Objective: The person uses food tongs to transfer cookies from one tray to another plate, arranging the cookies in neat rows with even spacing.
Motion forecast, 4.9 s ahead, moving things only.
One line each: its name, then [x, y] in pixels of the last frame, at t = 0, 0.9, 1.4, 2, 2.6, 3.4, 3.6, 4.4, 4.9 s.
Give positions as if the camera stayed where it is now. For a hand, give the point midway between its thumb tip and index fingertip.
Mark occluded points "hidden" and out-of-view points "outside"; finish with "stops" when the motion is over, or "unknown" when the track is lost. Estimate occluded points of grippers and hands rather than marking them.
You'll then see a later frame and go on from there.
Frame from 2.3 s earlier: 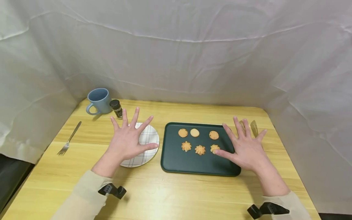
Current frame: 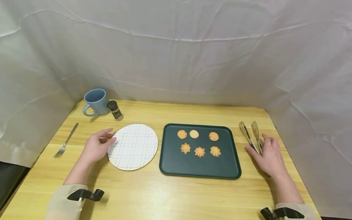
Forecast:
metal food tongs: [256, 144] [255, 141] [251, 132] [239, 133] [229, 138] [225, 138] [225, 138] [226, 133] [220, 132]
round golden cookie: [213, 136] [213, 136] [213, 136] [213, 136] [213, 136] [213, 136] [214, 136] [210, 135] [203, 133]
right hand: [257, 140] [258, 144] [257, 136] [245, 136] [236, 141] [233, 141] [233, 141] [230, 139] [224, 137]

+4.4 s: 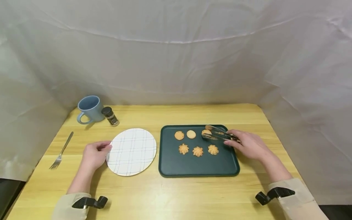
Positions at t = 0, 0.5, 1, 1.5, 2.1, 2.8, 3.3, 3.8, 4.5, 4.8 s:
metal food tongs: [224, 136] [218, 134] [210, 134] [198, 134] [184, 134] [170, 137] [165, 138] [165, 139] [180, 134] [189, 134]
round golden cookie: [207, 134] [200, 132] [191, 132] [180, 133] [166, 135] [153, 139] [148, 141] stops
right hand: [227, 137] [221, 136] [212, 135] [201, 135] [186, 136] [172, 139] [165, 139] [164, 138] [181, 135] [190, 135]

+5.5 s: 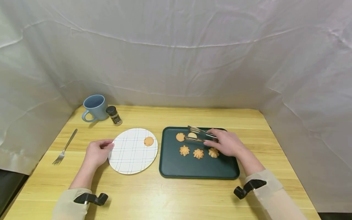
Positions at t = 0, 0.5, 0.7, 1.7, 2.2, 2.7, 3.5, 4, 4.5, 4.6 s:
metal food tongs: [205, 136] [208, 138] [209, 138] [209, 137] [204, 134] [196, 132] [179, 132] [167, 134] [156, 137] [155, 137]
round pale cookie: [192, 136] [192, 136] [192, 136] [192, 135] [188, 133] [179, 132] [162, 132] [151, 135] [140, 139] [139, 139]
right hand: [206, 137] [209, 138] [209, 138] [210, 138] [206, 135] [197, 134] [180, 133] [169, 135] [159, 137] [157, 138]

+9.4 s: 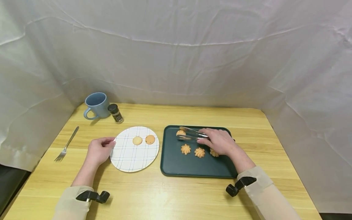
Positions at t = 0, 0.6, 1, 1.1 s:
metal food tongs: [197, 135] [188, 131] [175, 131] [172, 131]
round golden cookie: [181, 134] [170, 131] [159, 131] [155, 132]
right hand: [199, 136] [189, 133] [177, 133] [174, 133]

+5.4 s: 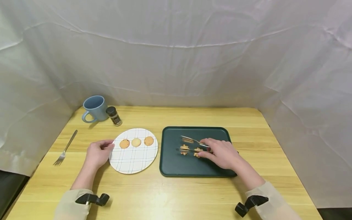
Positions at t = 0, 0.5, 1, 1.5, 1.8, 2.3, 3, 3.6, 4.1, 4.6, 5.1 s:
metal food tongs: [199, 147] [201, 150] [201, 150] [198, 147] [193, 146] [181, 147] [167, 150] [165, 150] [165, 149] [177, 147] [191, 143]
star-shaped cookie: [184, 149] [184, 149] [184, 148] [180, 146] [175, 145] [162, 148] [149, 151] stops
right hand: [200, 149] [203, 151] [203, 151] [201, 149] [196, 149] [184, 149] [169, 151] [166, 150] [168, 150] [180, 148] [194, 146]

